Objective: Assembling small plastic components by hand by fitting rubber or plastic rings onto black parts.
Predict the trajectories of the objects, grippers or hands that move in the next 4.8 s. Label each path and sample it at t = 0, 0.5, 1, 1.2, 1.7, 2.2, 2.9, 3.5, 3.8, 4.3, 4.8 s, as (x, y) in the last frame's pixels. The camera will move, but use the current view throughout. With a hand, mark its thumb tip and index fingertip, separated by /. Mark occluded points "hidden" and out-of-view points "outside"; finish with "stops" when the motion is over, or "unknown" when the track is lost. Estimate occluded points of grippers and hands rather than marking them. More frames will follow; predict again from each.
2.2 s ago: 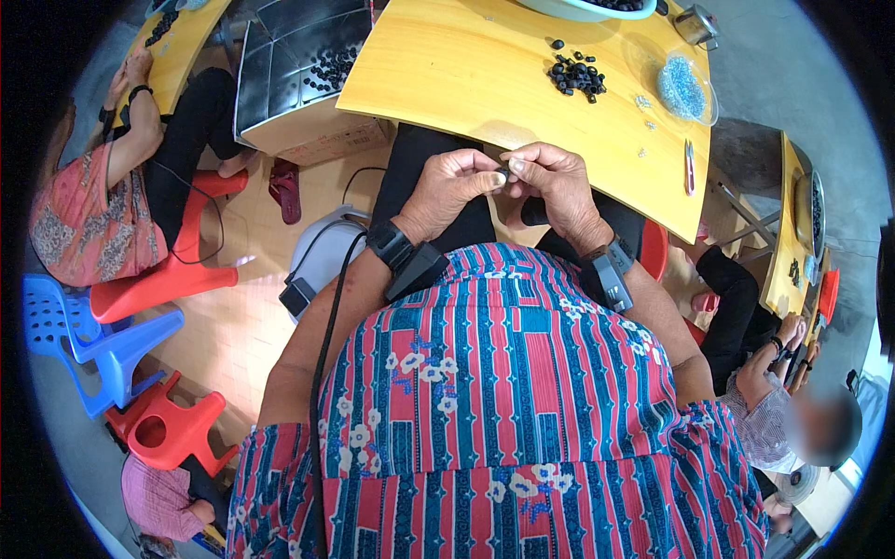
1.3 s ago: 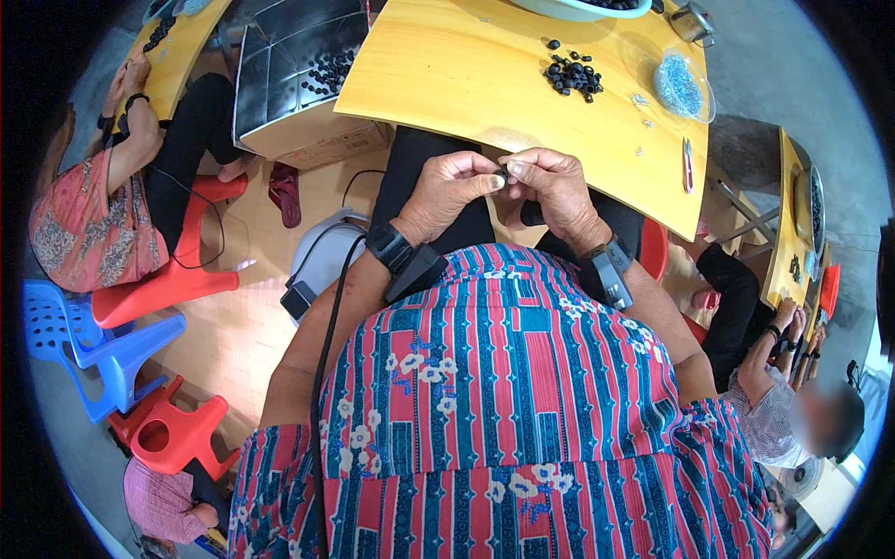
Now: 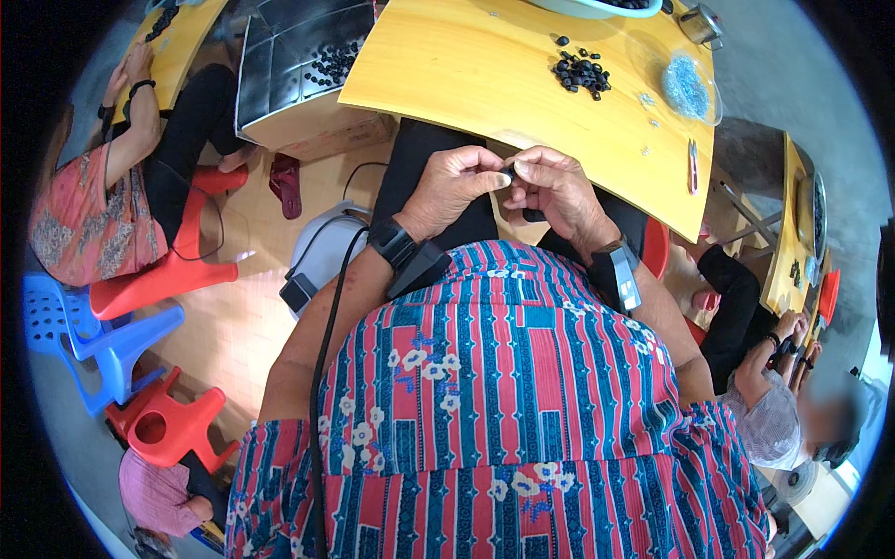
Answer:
left hand: (503, 179)/(506, 173) (505, 177)/(508, 173) (507, 171)/(509, 170) (507, 171)/(511, 171) (506, 176)/(509, 175) (507, 177)/(508, 170) (510, 187)/(509, 178) (508, 190)/(512, 179) (508, 188)/(515, 176) (516, 190)/(524, 163) (515, 188)/(520, 162)
right hand: (520, 165)/(509, 166) (517, 163)/(511, 158) (518, 161)/(515, 158) (520, 162)/(517, 160) (523, 164)/(516, 163) (524, 162)/(515, 167) (528, 164)/(514, 187) (527, 174)/(510, 191) (523, 173)/(514, 195) (513, 180)/(504, 190) (509, 184)/(503, 184)

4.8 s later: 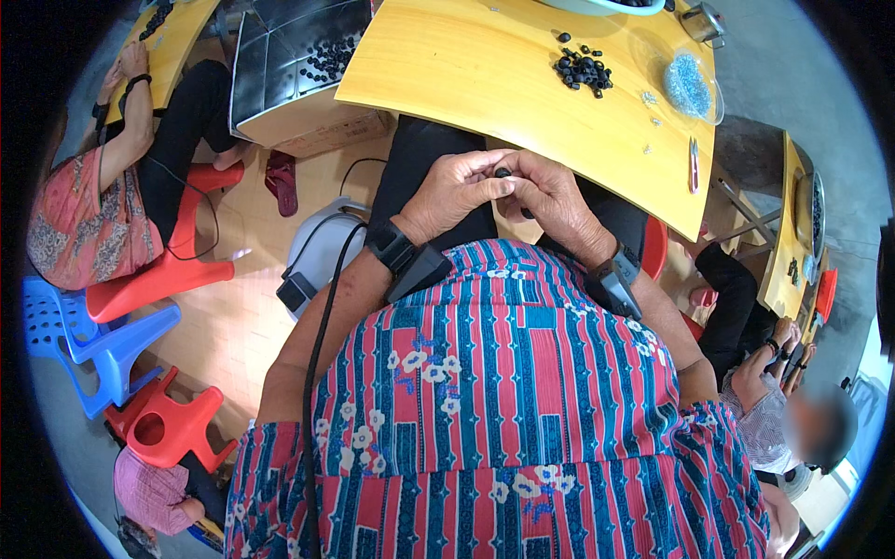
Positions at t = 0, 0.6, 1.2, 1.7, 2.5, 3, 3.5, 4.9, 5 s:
left hand: (512, 187)/(517, 160) (494, 159)/(514, 156) (506, 177)/(516, 160) (502, 180)/(509, 170) (501, 174)/(502, 169) (502, 173)/(504, 169) (499, 172)/(504, 169) (503, 185)/(508, 176) (502, 181)/(508, 171)
right hand: (506, 183)/(500, 183) (503, 188)/(494, 170) (527, 166)/(512, 179) (522, 170)/(510, 181) (517, 168)/(510, 163) (518, 166)/(513, 159) (517, 167)/(514, 158) (524, 177)/(509, 188) (526, 172)/(508, 187)

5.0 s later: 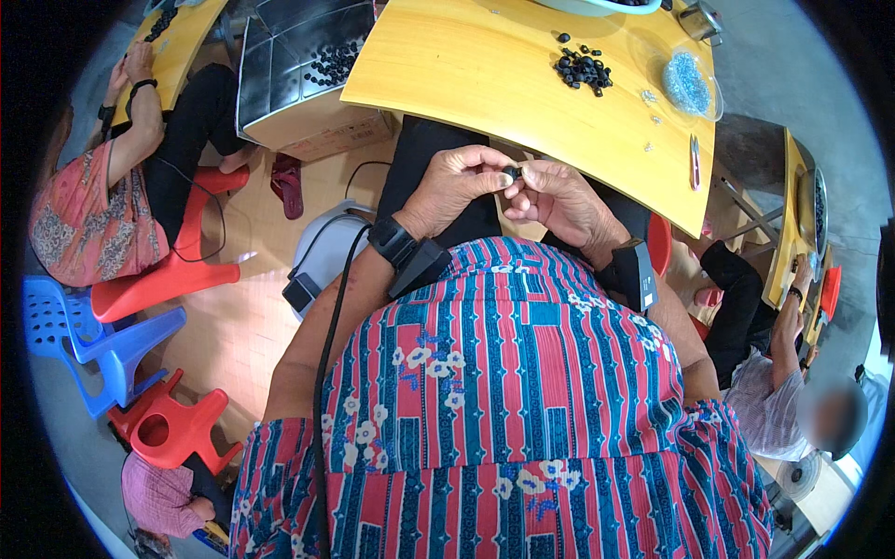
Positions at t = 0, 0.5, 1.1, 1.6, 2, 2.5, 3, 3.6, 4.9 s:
left hand: (506, 179)/(512, 170) (505, 179)/(511, 168) (505, 179)/(510, 170) (516, 179)/(524, 156) (516, 183)/(522, 161) (512, 178)/(519, 157) (505, 174)/(512, 159) (507, 175)/(514, 166) (502, 175)/(512, 154)
right hand: (529, 169)/(512, 184) (527, 166)/(512, 183) (527, 165)/(513, 185) (515, 169)/(504, 185) (512, 179)/(503, 178) (510, 176)/(503, 173) (526, 154)/(511, 175) stops

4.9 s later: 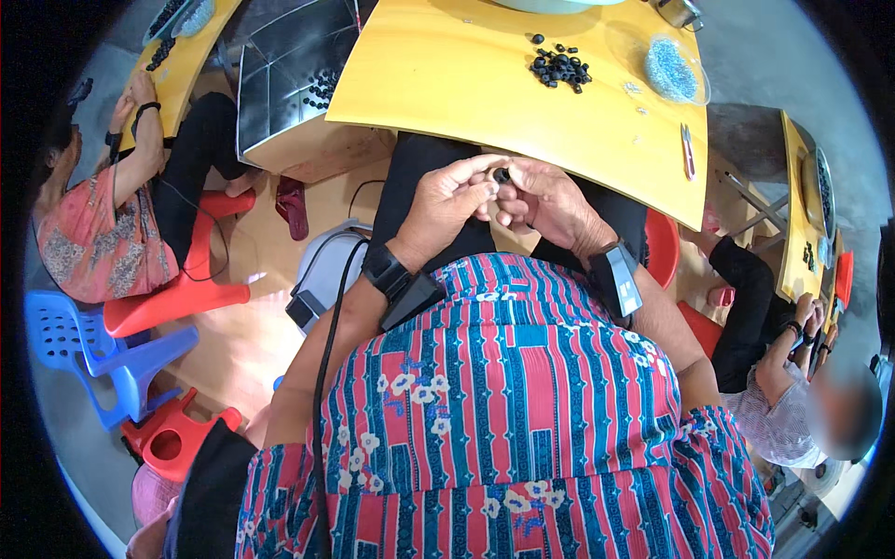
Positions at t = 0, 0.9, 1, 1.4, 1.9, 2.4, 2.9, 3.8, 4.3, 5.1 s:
small black plastic part: (501, 175) (506, 172) (510, 172) (522, 180) (559, 183) (610, 174) (718, 216) hidden hidden hidden
left hand: (493, 182)/(503, 160) (499, 179)/(506, 163) (508, 181)/(514, 157) (526, 183)/(536, 166) (517, 162)/(538, 155) (500, 155)/(517, 147) (499, 157)/(511, 146) (494, 163)/(507, 153) (513, 185)/(526, 169) (539, 203)/(555, 189)
right hand: (513, 165)/(496, 181) (516, 164)/(509, 183) (517, 166)/(511, 184) (524, 182)/(517, 186) (581, 172)/(549, 189) (632, 167)/(597, 176) (736, 221)/(712, 217) (714, 229)/(709, 238) (671, 149)/(666, 145) (588, 74)/(586, 59)

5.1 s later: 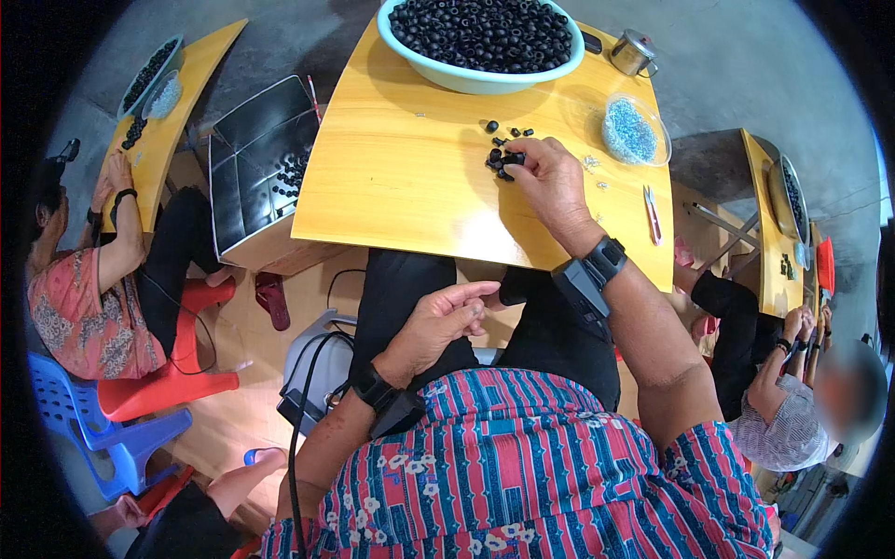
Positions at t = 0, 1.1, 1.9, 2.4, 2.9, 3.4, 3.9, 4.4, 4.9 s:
small black plastic part: (513, 159) (501, 156) (492, 164) (453, 261) (453, 268) (457, 283) (456, 287) (456, 289) hidden
left hand: (481, 306)/(494, 287) (488, 317)/(500, 293) (478, 309)/(489, 282) (447, 271)/(463, 261) (447, 276)/(460, 264) (449, 288)/(463, 277) (449, 291)/(460, 283) (447, 292)/(458, 285) unknown
right hand: (515, 169)/(513, 152) (505, 158)/(511, 158) (499, 172)/(504, 163) (466, 281)/(460, 256) (463, 284)/(458, 262) (466, 291)/(457, 278) (586, 229)/(589, 225) (597, 214)/(595, 209) (597, 214)/(595, 213)

